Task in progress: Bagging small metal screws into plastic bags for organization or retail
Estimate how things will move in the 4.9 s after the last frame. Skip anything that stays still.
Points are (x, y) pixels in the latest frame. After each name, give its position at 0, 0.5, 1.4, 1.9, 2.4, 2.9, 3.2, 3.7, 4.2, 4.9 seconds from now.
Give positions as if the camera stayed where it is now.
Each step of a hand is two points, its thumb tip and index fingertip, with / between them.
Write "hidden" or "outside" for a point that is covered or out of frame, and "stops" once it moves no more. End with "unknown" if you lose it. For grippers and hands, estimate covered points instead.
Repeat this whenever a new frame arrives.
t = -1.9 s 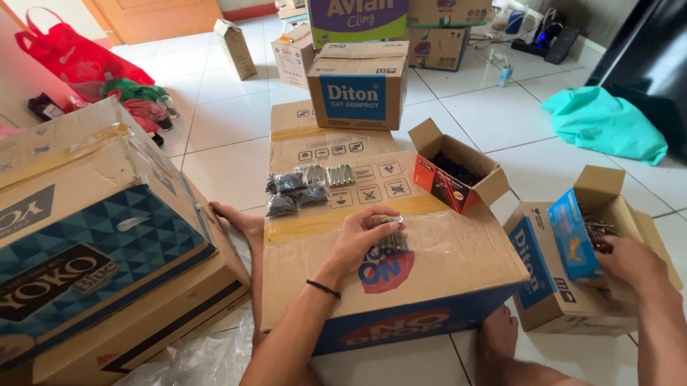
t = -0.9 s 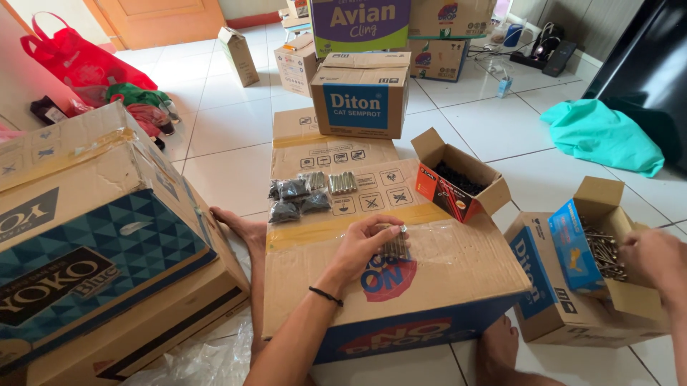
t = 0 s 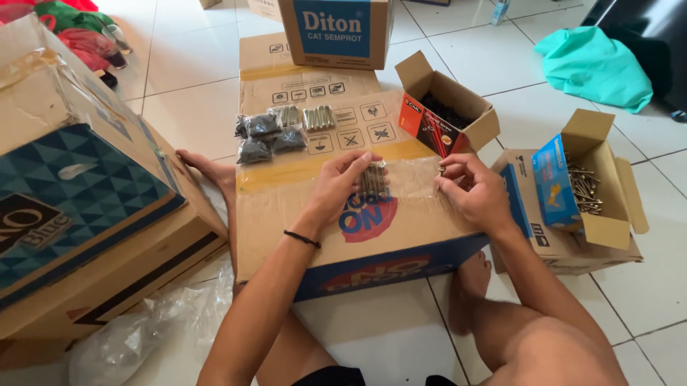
long metal screw: (441, 172) (437, 173) (437, 177) (442, 174) (443, 184) (446, 178) (439, 186) (441, 175) (446, 183) (450, 181)
right hand: (439, 178)/(444, 160) (435, 180)/(439, 166) (434, 180)/(436, 168) (438, 178)/(444, 168) (446, 176)/(457, 170) (450, 176)/(455, 163) (441, 185)/(441, 181) (447, 178)/(447, 159) (441, 182)/(438, 174) (460, 177)/(454, 173)

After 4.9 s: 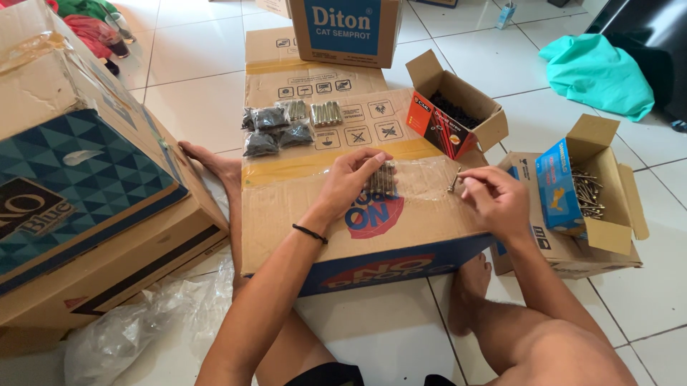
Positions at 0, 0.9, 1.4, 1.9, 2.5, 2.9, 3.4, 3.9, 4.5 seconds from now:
long metal screw: (454, 181) (455, 183) (457, 190) (466, 189) (447, 178) (444, 175) (425, 182) (409, 185) (405, 183)
right hand: (464, 178)/(459, 173) (455, 184)/(456, 180) (457, 190)/(454, 185) (471, 186)/(463, 181) (466, 183)/(453, 165) (462, 182)/(449, 161) (445, 194)/(433, 169) (428, 209)/(415, 174) (422, 199)/(415, 170)

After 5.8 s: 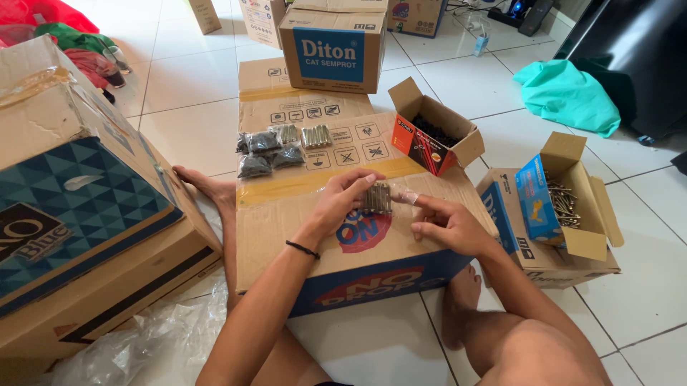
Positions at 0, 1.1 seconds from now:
right hand: (413, 227)/(402, 193) (442, 206)/(431, 180)

